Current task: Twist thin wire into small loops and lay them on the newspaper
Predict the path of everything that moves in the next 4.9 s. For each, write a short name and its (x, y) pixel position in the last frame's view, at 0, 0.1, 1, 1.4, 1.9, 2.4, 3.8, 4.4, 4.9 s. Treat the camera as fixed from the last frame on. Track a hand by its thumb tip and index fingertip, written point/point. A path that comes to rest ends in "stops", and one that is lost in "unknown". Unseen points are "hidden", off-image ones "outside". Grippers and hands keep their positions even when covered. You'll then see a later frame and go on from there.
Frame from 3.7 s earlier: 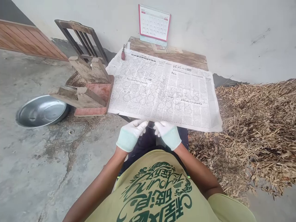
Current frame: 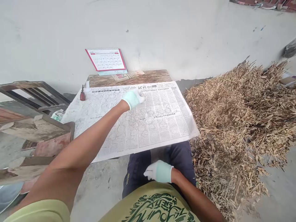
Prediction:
thin wire loop: hidden hidden (142, 125) (143, 140) (143, 143) (136, 155) (129, 169) (129, 165) (128, 168)
left hand: (143, 100)/(141, 102) (142, 103)/(142, 105) (138, 126)/(140, 127) (144, 139)/(145, 135) (143, 143)/(145, 143) (140, 147)/(141, 151) (134, 161)/(135, 166) (130, 155)/(133, 161) (130, 158)/(133, 159)
right hand: (144, 176)/(148, 179) (149, 165)/(149, 173) (150, 137)/(148, 143) (145, 139)/(147, 153) (142, 143)/(145, 155) (149, 141)/(143, 140) (138, 158)/(145, 150) (141, 144)/(155, 145) (147, 149)/(162, 154)

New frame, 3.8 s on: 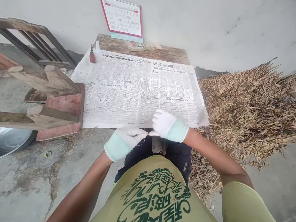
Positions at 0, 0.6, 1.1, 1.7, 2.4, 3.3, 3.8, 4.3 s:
thin wire loop: (141, 140) (141, 137) (140, 139) (138, 136) (142, 133) (150, 133) (151, 133) (151, 136)
left hand: (147, 134)/(147, 139) (144, 129)/(144, 135) (143, 131)/(144, 132) (139, 128)/(140, 131) (141, 123)/(142, 126) (146, 129)/(149, 127) (149, 131)/(150, 127) (149, 132)/(149, 134)
right hand: (150, 132)/(156, 128) (153, 121)/(165, 125) (160, 127)/(172, 134) (167, 112)/(168, 123) (147, 134)/(143, 136) (156, 130)/(153, 136) (155, 130)/(154, 135) (150, 126)/(149, 127)

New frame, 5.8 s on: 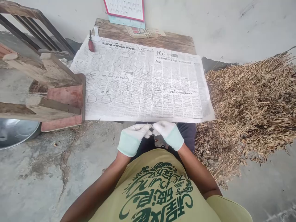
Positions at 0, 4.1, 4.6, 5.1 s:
right hand: (153, 124)/(152, 129) (158, 130)/(160, 137) (158, 131)/(159, 135) (162, 133)/(159, 141)

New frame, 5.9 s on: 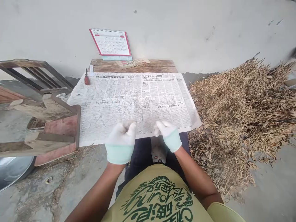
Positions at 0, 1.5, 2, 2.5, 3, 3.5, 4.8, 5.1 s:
thin wire loop: hidden (148, 132) (148, 134) (148, 138) (148, 138) (147, 137) (143, 156) (142, 157)
left hand: (136, 123)/(140, 125) (147, 127)/(145, 131) (142, 129)/(146, 130) (142, 131)/(146, 130) (141, 130)/(145, 129) (144, 132)/(146, 131) (148, 147)/(145, 153) (145, 147)/(142, 154)
right hand: (157, 122)/(154, 128) (152, 135)/(150, 139) (153, 131)/(152, 138) (152, 133)/(151, 142) (152, 134)/(151, 143) (152, 133)/(149, 140) (148, 143)/(148, 141) (147, 137)/(147, 132)

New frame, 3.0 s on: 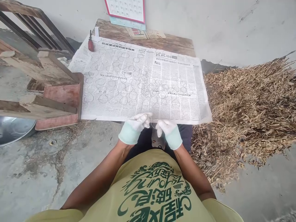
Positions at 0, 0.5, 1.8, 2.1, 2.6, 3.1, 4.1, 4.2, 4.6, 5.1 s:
thin wire loop: (154, 124) (153, 123) (147, 141) (145, 142) (143, 140) (144, 141) (144, 137) (144, 135) (147, 129) (150, 133)
left hand: (148, 115)/(152, 115) (151, 118)/(153, 116) (153, 133)/(148, 138) (150, 133)/(145, 139) (145, 132)/(142, 139) (148, 133)/(143, 139) (147, 128)/(143, 135) (146, 126)/(144, 132) (147, 124)/(147, 127) (147, 130)/(148, 130)
right hand: (159, 121)/(157, 130) (159, 120)/(155, 127) (154, 129)/(153, 127) (153, 123)/(154, 118) (159, 120)/(166, 118) (146, 134)/(157, 131) (158, 125)/(155, 123) (155, 120)/(158, 115) (149, 129)/(149, 136) (154, 128)/(157, 135)

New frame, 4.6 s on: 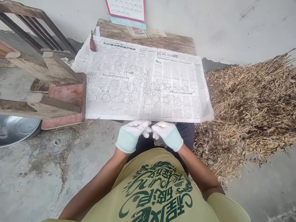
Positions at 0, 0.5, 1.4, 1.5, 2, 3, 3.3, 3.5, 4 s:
thin wire loop: (150, 128) (153, 131) (151, 133) (151, 133) (153, 129) (153, 137) (151, 138) (151, 139) (148, 134)
left hand: (150, 123)/(150, 126) (150, 129)/(151, 128) (150, 126)/(152, 129) (150, 126)/(152, 129) (150, 124)/(152, 126) (151, 129)/(153, 130) (151, 129)/(153, 131) (150, 131)/(152, 135) (149, 126)/(150, 128)
right hand: (152, 128)/(152, 134) (157, 126)/(160, 134) (156, 131)/(159, 133) (154, 129)/(158, 132) (154, 127)/(156, 131) (150, 123)/(147, 124) (150, 122)/(148, 123) (152, 121)/(149, 124) (152, 126)/(150, 129)

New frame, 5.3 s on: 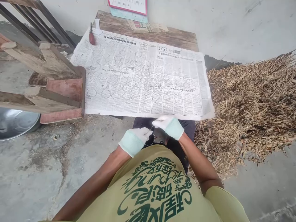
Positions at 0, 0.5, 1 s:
thin wire loop: (150, 139) (152, 133) (149, 130)
left hand: (151, 133)/(148, 140) (152, 128)/(151, 133) (150, 121)/(150, 124)
right hand: (154, 122)/(155, 127) (159, 113)/(154, 119) (153, 127)/(151, 131)

